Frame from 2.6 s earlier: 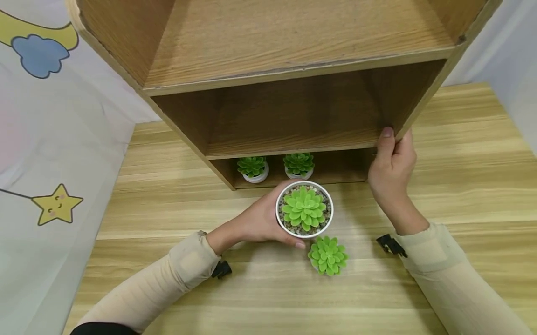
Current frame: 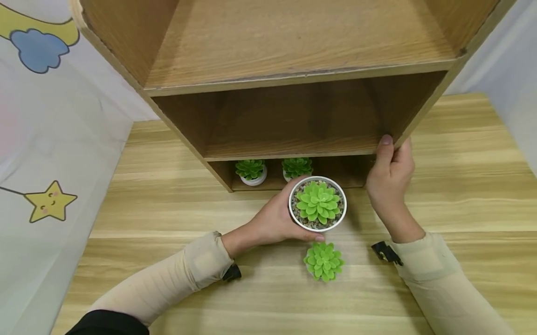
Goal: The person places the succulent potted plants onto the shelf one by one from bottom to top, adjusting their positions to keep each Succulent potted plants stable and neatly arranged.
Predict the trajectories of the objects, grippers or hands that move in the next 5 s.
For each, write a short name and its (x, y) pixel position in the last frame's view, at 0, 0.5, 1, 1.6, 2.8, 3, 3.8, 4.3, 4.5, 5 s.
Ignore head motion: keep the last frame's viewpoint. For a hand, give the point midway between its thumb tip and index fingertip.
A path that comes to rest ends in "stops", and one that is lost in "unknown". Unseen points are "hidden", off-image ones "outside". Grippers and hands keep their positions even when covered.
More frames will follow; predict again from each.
large succulent in white pot with pebbles: (317, 204) (321, 202) (327, 200) (332, 195) (338, 189) (342, 187) (343, 185) (347, 182) (347, 182) (347, 178)
left hand: (312, 205) (314, 204) (321, 201) (327, 197) (334, 191) (337, 190) (339, 187) (342, 186) (343, 185) (342, 181)

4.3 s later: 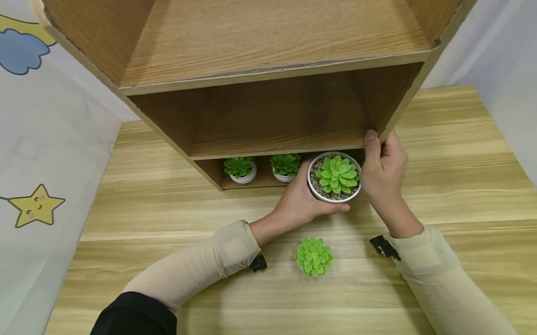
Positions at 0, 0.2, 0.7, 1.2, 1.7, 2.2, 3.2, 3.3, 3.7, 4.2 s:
large succulent in white pot with pebbles: (335, 178) (335, 177) (335, 173) (337, 171) (337, 169) (336, 169) (334, 167) stops
left hand: (330, 181) (331, 180) (330, 177) (331, 171) (333, 169) (331, 169) (328, 163) (328, 162) stops

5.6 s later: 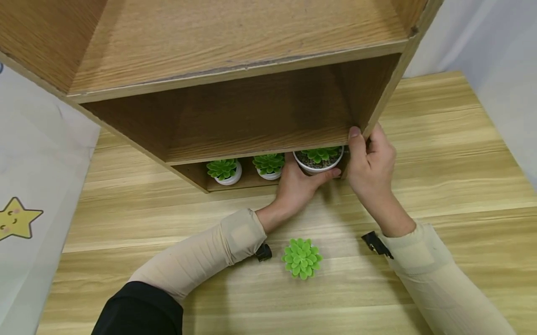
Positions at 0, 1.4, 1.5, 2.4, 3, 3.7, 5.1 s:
left hand: (314, 152) (316, 151) (316, 151) (314, 154) (313, 156) (311, 158) (304, 170)

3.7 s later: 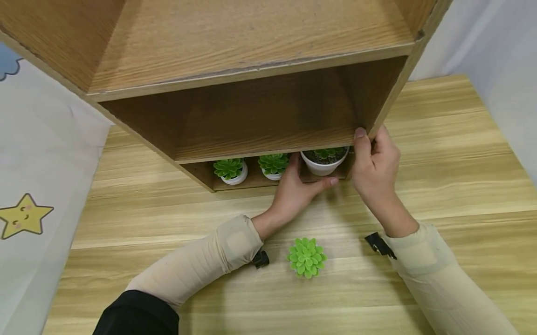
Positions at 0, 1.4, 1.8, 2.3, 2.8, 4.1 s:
left hand: (316, 159) (309, 170) (308, 173) (306, 177) (305, 182) (302, 188)

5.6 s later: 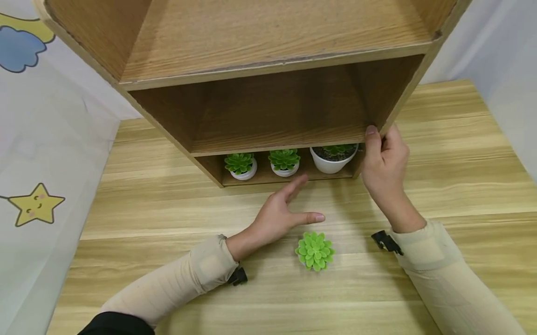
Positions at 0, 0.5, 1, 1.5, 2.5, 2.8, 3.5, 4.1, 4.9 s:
left hand: (309, 194) (311, 197) (309, 199) (309, 205) (311, 213) (311, 216) (311, 226) (310, 234) (306, 240)

